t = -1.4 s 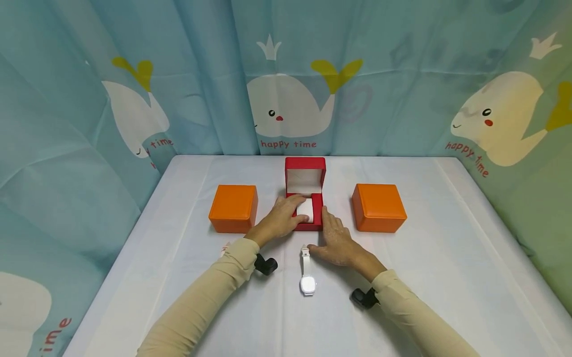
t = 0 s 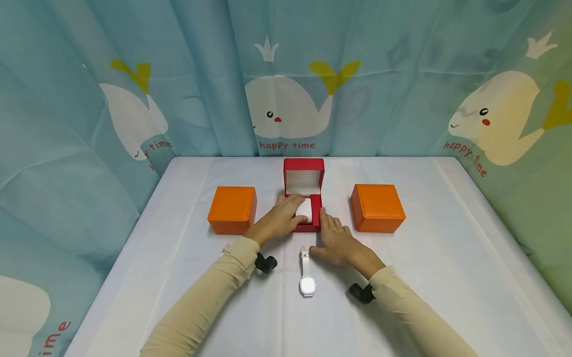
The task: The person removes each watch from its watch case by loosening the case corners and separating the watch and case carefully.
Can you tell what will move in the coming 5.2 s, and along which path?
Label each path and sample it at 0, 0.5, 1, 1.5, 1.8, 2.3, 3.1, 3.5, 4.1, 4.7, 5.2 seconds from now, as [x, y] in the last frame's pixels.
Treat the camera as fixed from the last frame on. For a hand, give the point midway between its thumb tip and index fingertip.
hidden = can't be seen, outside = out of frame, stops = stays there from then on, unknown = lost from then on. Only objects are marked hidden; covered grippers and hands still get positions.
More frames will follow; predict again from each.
left hand: [306, 209] [304, 214] [306, 222] [299, 229] [292, 237] [290, 239] [289, 241] stops
right hand: [315, 229] [321, 220] [320, 217] [317, 168] [297, 155] [292, 166] [292, 171] [293, 175] [294, 180] [297, 183] [303, 187]

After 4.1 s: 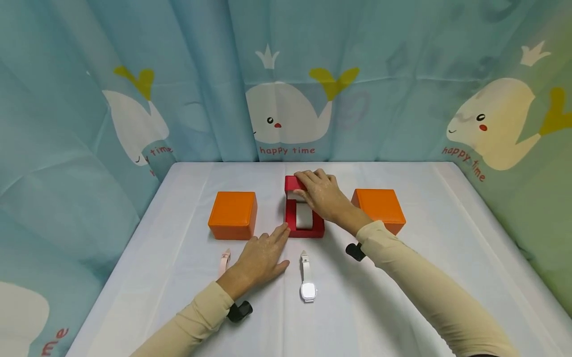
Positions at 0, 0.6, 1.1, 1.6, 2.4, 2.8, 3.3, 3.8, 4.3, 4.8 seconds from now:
left hand: [289, 247] [288, 247] [288, 247] [289, 247] [289, 250] [289, 251] [289, 250] [290, 259] [293, 258] [289, 237]
right hand: [295, 184] [298, 187] [303, 191] [304, 196] [307, 209] [306, 213] [305, 221] [304, 223] [306, 224] [308, 225]

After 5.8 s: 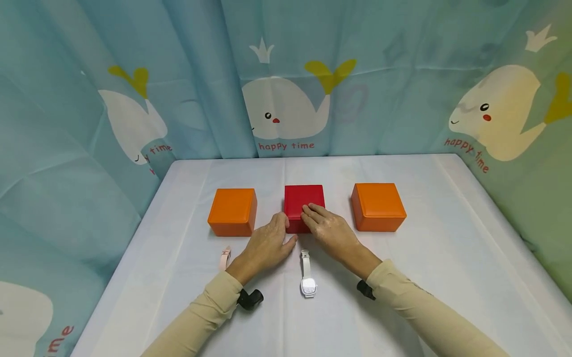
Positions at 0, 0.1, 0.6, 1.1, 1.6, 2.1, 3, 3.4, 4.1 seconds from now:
left hand: [291, 233] [291, 234] [313, 222] [351, 215] [369, 208] [372, 207] [371, 209] [373, 204] [373, 198]
right hand: [305, 222] [306, 222] [315, 228] [368, 227] [397, 219] [394, 216] stops

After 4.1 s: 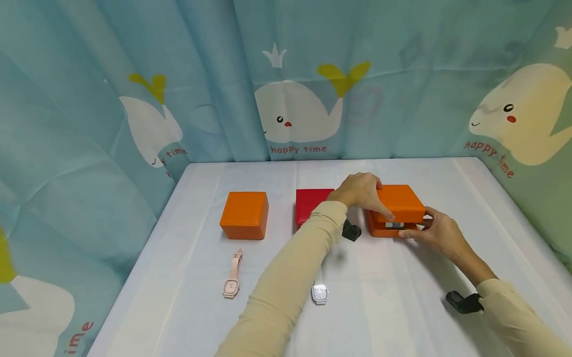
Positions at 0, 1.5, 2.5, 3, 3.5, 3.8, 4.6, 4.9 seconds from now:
left hand: [387, 203] [387, 192] [385, 174] [383, 172] [384, 177] [384, 178] [399, 200] [391, 230]
right hand: [407, 221] [407, 229] [408, 232] [408, 232] [409, 233] [410, 237] [396, 217] [393, 216]

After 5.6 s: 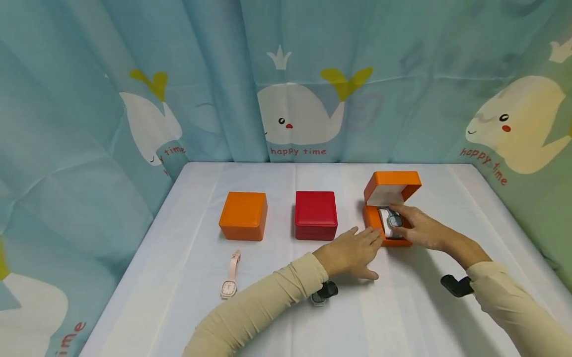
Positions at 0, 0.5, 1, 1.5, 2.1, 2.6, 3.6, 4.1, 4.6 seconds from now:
right hand: [391, 218] [392, 219] [391, 223] [391, 224] [394, 224] [390, 226] [396, 229] [397, 229] [402, 223]

